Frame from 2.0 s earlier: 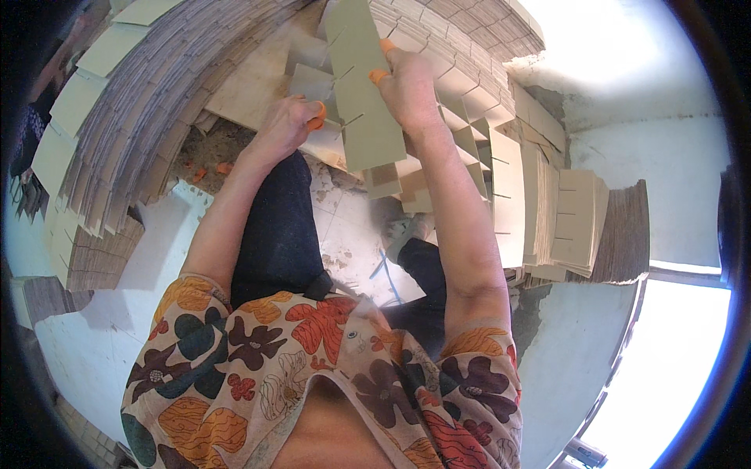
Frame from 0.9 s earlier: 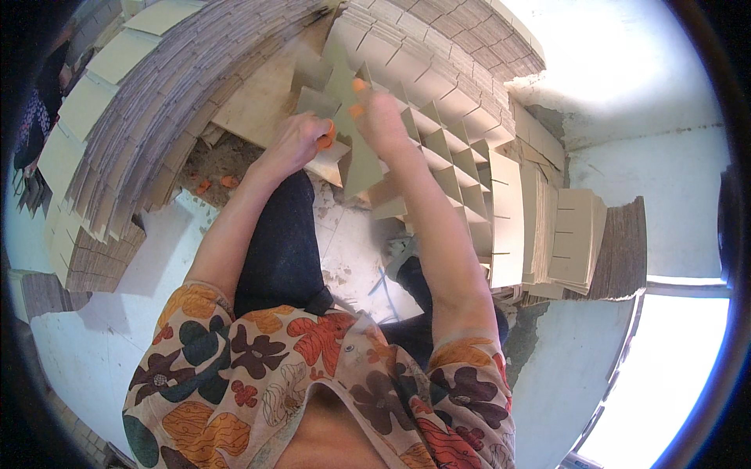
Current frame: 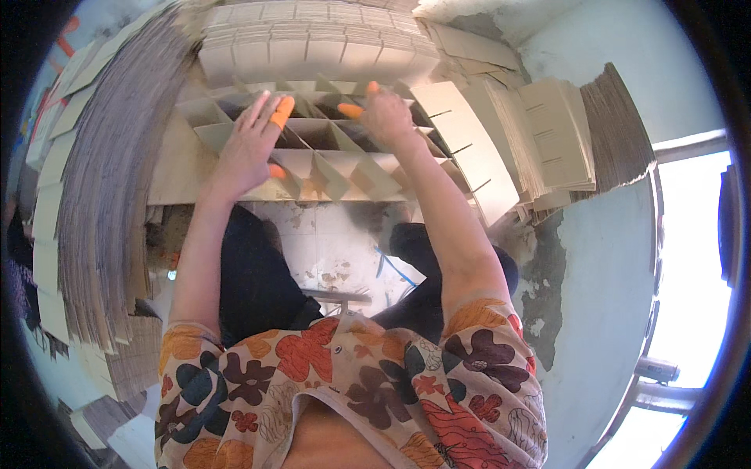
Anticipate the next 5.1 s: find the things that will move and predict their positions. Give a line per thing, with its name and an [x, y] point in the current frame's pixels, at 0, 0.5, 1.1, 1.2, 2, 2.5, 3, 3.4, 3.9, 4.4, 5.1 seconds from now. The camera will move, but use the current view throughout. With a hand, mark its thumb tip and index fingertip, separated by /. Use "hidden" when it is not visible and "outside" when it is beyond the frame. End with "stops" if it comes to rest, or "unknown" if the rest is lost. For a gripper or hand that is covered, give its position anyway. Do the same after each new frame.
assembled cardboard divider grid: [329, 138] [349, 140] [379, 61] outside [66, 142] hidden hidden hidden hidden hidden hidden
short slotted cardboard card: [464, 147] [464, 147] [566, 148] [549, 154] [510, 142] [485, 101] [465, 69] [466, 63] [465, 65] [458, 69] [444, 66]
long slotted cardboard strip: hidden hidden hidden hidden hidden hidden [311, 63] [314, 62] [314, 62] [307, 78] [325, 93]
left hand: [270, 159]/[288, 101] [287, 126]/[291, 116] [191, 88]/[197, 68] [120, 73]/[125, 43] [66, 192]/[62, 186] [193, 83]/[181, 77] [379, 59]/[380, 44] [374, 55]/[379, 51] [379, 55]/[385, 54] [371, 79]/[373, 78] [390, 88]/[393, 89]
right hand: [344, 106]/[372, 94] [464, 144]/[490, 110] [568, 163]/[569, 172] [563, 167]/[564, 175] [527, 149]/[530, 148] [503, 121]/[518, 110] [477, 92]/[494, 80] [473, 70]/[489, 62] [473, 73]/[491, 62] [465, 72]/[480, 60] [436, 94]/[461, 58]

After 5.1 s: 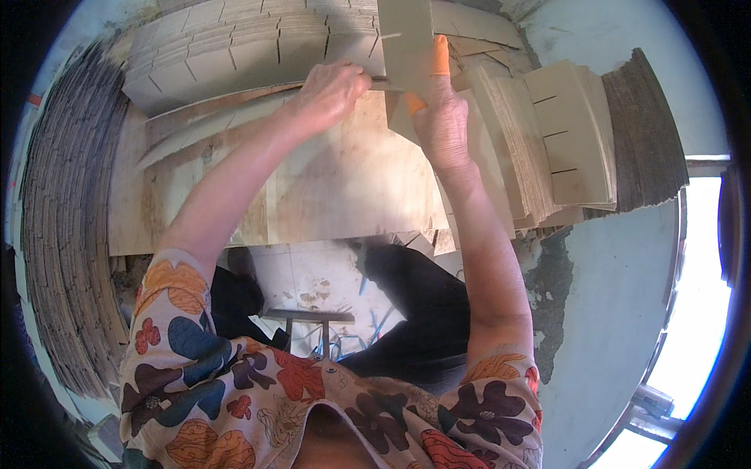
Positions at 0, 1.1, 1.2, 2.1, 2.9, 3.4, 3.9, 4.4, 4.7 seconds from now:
short slotted cardboard card: [408, 59] [411, 59] [411, 60] [414, 111] [411, 82] [411, 81] [409, 91] [401, 134] [404, 173]
long slotted cardboard strip: [264, 108] [298, 129] [298, 133] [301, 213] [331, 186] [326, 190] [321, 201] [301, 232] [300, 224]
long slotted cardboard strip: hidden [247, 91] [247, 92] [250, 141] [329, 129] [324, 132] [319, 145] [294, 170] [277, 182]
long slotted cardboard strip: hidden hidden hidden hidden [249, 66] [243, 73] [242, 92] [282, 129] [266, 143]
left hand: [349, 89]/[353, 89] [335, 73]/[336, 67] [335, 70]/[336, 67] [366, 111]/[360, 115] [344, 42]/[350, 27] [345, 46]/[350, 44] [358, 46]/[357, 41] [339, 87]/[333, 80] [321, 103]/[314, 83]
right hand: [410, 94]/[443, 41] [402, 112]/[440, 57] [404, 115]/[442, 60] [417, 184]/[436, 129] [414, 180]/[437, 122] [414, 180]/[439, 122] [421, 185]/[443, 122] [441, 194]/[431, 139] [462, 183]/[485, 141]

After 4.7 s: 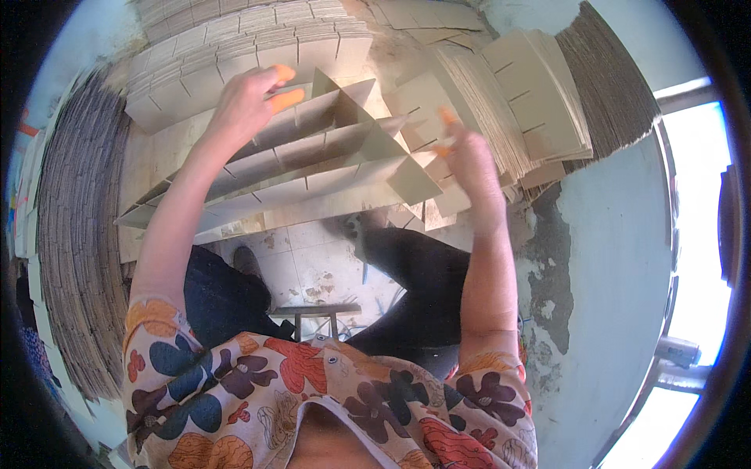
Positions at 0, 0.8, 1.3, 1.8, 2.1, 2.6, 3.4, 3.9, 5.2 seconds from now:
long slotted cardboard strip: [287, 192] [287, 192] [288, 207] [290, 231] [290, 231] [290, 231] [289, 214] [272, 211] [272, 211]
long slotted cardboard strip: [270, 129] [270, 129] [270, 129] [270, 129] [270, 129] [270, 129] [270, 129] [255, 117] [256, 117]
short slotted cardboard card: hidden [476, 89] [350, 126] [345, 134] [423, 106] [359, 133] [342, 142] [327, 146] [320, 146]
short slotted cardboard card: hidden hidden hidden [271, 95] [220, 157] [185, 203] stops
left hand: [301, 95]/[293, 80] [274, 190]/[261, 166] [295, 193]/[292, 182] [292, 136]/[302, 135] [186, 175]/[189, 174] [272, 196]/[257, 174] [318, 188]/[311, 180] [256, 105]/[252, 105] [250, 104]/[255, 98]
right hand: [438, 152]/[453, 112] [501, 121]/[512, 110] [414, 129]/[427, 122] [418, 111]/[412, 115] [469, 113]/[477, 94] [420, 132]/[421, 100] [392, 140]/[387, 115] [385, 148]/[380, 129] [378, 162]/[360, 120]

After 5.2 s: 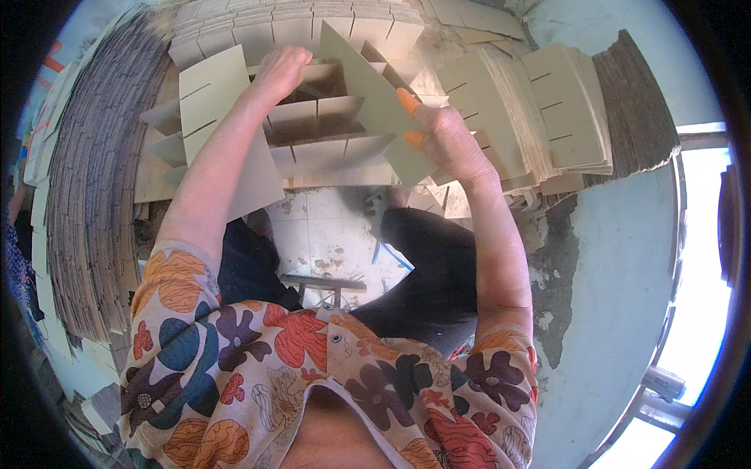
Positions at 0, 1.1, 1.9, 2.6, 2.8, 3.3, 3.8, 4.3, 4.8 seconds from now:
long slotted cardboard strip: [323, 156] [323, 156] [292, 165] [303, 162] [305, 161] [307, 156] [310, 155] [314, 164] [314, 164]
long slotted cardboard strip: [303, 77] [268, 86] stops
short slotted cardboard card: [375, 103] [352, 121] stops
short slotted cardboard card: [229, 131] [229, 131] [335, 96] [328, 102] [327, 107] [326, 106] [325, 107] [334, 128] [334, 128]
left hand: [297, 65]/[303, 61] [251, 134]/[238, 119] [305, 158]/[298, 140] [312, 152]/[309, 142] [316, 150]/[314, 141] [312, 148]/[309, 139] [312, 150]/[310, 139] [319, 163]/[317, 135] [306, 162]/[297, 134]
right hand: [415, 138]/[405, 95] [311, 162]/[336, 156] [401, 159]/[414, 103] [390, 151]/[387, 102] [383, 150]/[377, 115] [378, 153]/[372, 136] [378, 156]/[365, 127] [448, 128]/[446, 107] [512, 150]/[527, 140]

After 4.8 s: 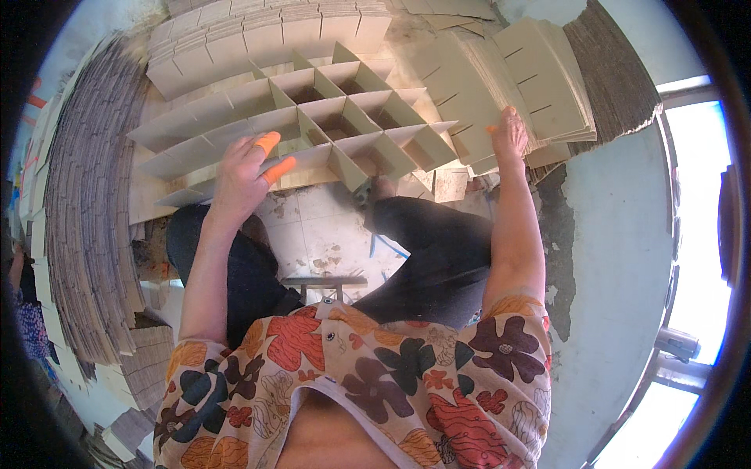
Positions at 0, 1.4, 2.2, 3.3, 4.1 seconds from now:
long slotted cardboard strip: [299, 164] [276, 168] [283, 167] [285, 166] [255, 176]
short slotted cardboard card: [460, 100] [256, 119] [269, 138] stops
short slotted cardboard card: hidden hidden [444, 97] [501, 47] [206, 130]
left hand: [286, 164]/[274, 138] [260, 168]/[255, 160] [258, 169]/[254, 160] [227, 179]/[214, 159] [224, 181]/[216, 177]
right hand: [491, 126]/[504, 113] [305, 137]/[285, 112] [331, 139]/[325, 114] [518, 91]/[525, 86] [262, 145]/[251, 109]

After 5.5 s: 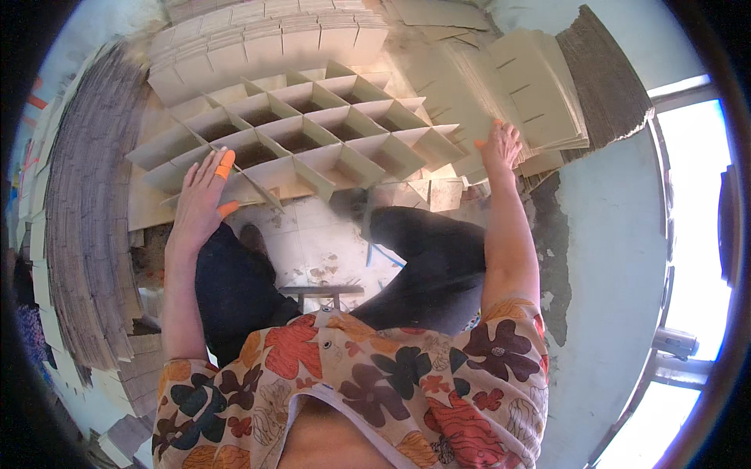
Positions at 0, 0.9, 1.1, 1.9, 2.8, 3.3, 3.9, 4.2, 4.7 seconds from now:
long slotted cardboard strip: [299, 172] [234, 191] [221, 198] [213, 198] [214, 198] [215, 198] [274, 179] [289, 171] [279, 137]
long slotted cardboard strip: [279, 135] [279, 135] [279, 135] [279, 135] [279, 135] [279, 135] [279, 135] [262, 135] hidden
short slotted cardboard card: [452, 106] [162, 169] [153, 170] [152, 171] [161, 164] [170, 163] [193, 175] hidden hidden
left hand: [229, 205]/[230, 153] [192, 202]/[185, 191] [194, 199]/[188, 192] [195, 197]/[191, 192] [194, 199]/[190, 194] [196, 197]/[192, 190] [203, 200]/[189, 176] [209, 172]/[195, 127] [211, 125]/[214, 128]
right hand: [483, 141]/[498, 123] [245, 158]/[234, 104] [220, 160]/[204, 116] [211, 165]/[200, 151] [216, 162]/[207, 150] [218, 172]/[202, 157] [237, 141]/[243, 107] [310, 93]/[336, 62] [312, 135]/[317, 125]

